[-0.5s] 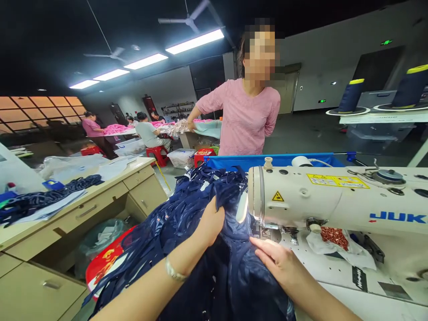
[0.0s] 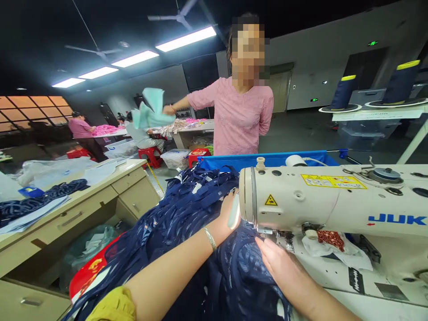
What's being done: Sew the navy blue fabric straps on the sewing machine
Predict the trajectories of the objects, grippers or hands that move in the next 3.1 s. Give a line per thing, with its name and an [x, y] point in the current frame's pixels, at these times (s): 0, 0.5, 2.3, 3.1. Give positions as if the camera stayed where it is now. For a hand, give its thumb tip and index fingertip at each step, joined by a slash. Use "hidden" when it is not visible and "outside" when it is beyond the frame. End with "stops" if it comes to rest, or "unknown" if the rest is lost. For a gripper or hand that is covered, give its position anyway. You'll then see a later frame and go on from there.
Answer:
navy blue lace garment with straps: [249, 263] [255, 264] [263, 267] [262, 268]
right hand: [273, 255]/[256, 239] [274, 252]/[259, 239] [275, 243]/[265, 237] [270, 239]/[269, 236]

